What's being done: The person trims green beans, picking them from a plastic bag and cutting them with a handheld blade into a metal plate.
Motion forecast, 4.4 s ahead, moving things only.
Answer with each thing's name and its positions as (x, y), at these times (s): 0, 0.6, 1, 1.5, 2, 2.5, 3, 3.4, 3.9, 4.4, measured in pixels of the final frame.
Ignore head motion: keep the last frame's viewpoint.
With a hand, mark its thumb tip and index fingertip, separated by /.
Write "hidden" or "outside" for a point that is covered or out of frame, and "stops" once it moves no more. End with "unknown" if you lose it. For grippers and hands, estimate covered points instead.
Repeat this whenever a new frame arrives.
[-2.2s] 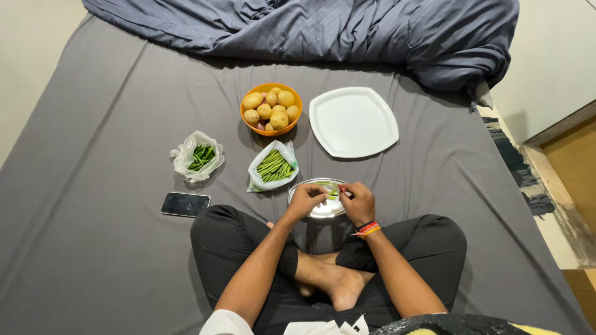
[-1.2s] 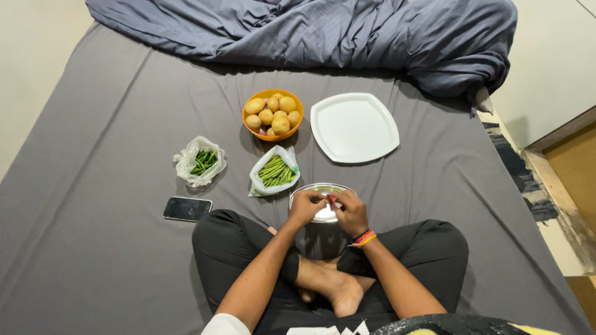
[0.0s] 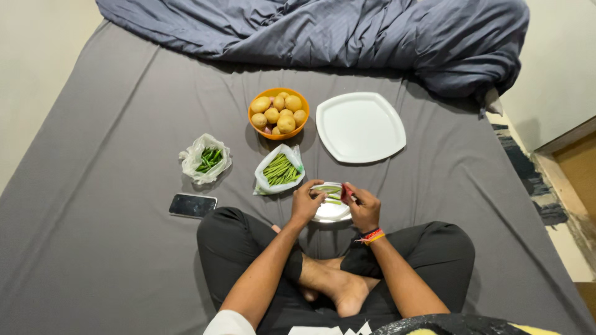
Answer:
small red handheld blade: (346, 191) (346, 188) (343, 194) (348, 194) (345, 198) (335, 202) (335, 201) (333, 203) (336, 201) (332, 204)
green bean: (327, 192) (328, 187) (325, 190) (327, 189) (324, 192) (322, 190) (324, 193) (324, 194) (317, 187) (317, 184)
right hand: (347, 193)/(348, 182) (349, 185)/(348, 178) (343, 191)/(342, 184) (348, 190)/(345, 187) (346, 195)/(343, 193) (342, 191)/(331, 193) (334, 201)/(330, 197) stops

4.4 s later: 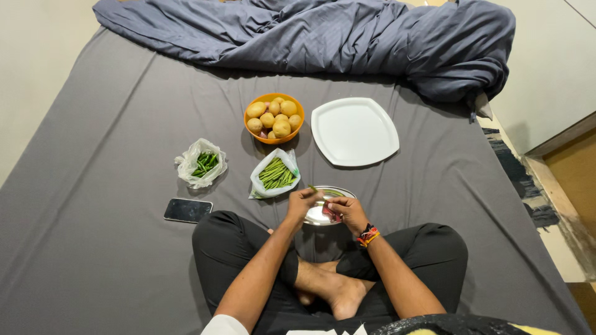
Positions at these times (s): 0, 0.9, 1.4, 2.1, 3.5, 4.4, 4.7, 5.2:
small red handheld blade: (329, 209) (333, 212) (331, 209) (349, 196) stops
green bean: (313, 190) (322, 200) (319, 199) (324, 203) stops
left hand: (322, 195)/(323, 193) (322, 207)/(321, 192) (319, 203)/(320, 192) (308, 190)/(308, 188) (435, 318)/(434, 310) (280, 167)/(278, 166) (271, 171)/(273, 170) (272, 166)/(272, 164)
right hand: (331, 205)/(327, 202) (332, 202)/(328, 204) (331, 207)/(329, 205) (354, 189)/(348, 186) (354, 191)/(349, 188) (348, 194)/(344, 192) stops

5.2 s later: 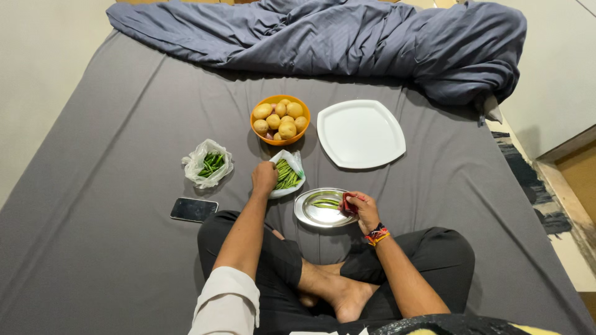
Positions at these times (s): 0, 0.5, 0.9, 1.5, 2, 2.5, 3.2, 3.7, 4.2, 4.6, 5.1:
small red handheld blade: (348, 203) (347, 203) (345, 204) (345, 204) (343, 198) (328, 205) (330, 206) (334, 205) (342, 200) (347, 197) (344, 201)
green bean: hidden hidden hidden (264, 166) (326, 195) (331, 196) (333, 196) (327, 200) stops
left hand: (275, 169)/(275, 167) (274, 165)/(272, 165) (273, 167)/(273, 167) (258, 168)/(254, 168) (319, 200)/(321, 200) (324, 202)/(327, 201) stops
right hand: (349, 197)/(345, 195) (349, 197)/(344, 195) (346, 199)/(343, 198) (345, 198)/(339, 196) (346, 196)/(344, 191) (334, 211)/(327, 198) (337, 210)/(329, 197) (342, 208)/(335, 195) (347, 204)/(344, 191) (349, 199)/(347, 189) (344, 201)/(341, 193)

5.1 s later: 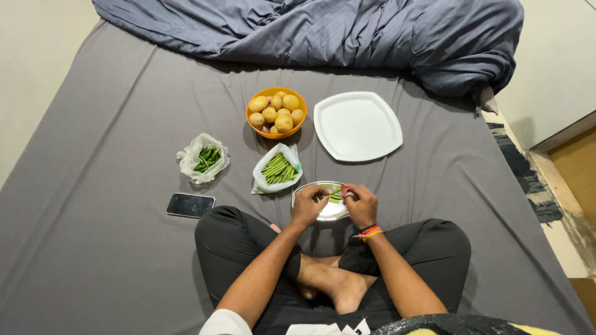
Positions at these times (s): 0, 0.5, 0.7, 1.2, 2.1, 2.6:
green bean: (332, 193) (331, 193) (331, 192) (328, 190) (322, 178) (330, 192)
left hand: (327, 197)/(325, 192) (327, 198)/(326, 193) (325, 196)/(323, 191) (324, 191)/(322, 187) (320, 186)/(322, 184) (330, 196)/(331, 193)
right hand: (347, 192)/(343, 184) (343, 195)/(339, 188) (350, 192)/(348, 185) (348, 191)/(345, 188) (338, 197)/(333, 193) (340, 198)/(336, 187)

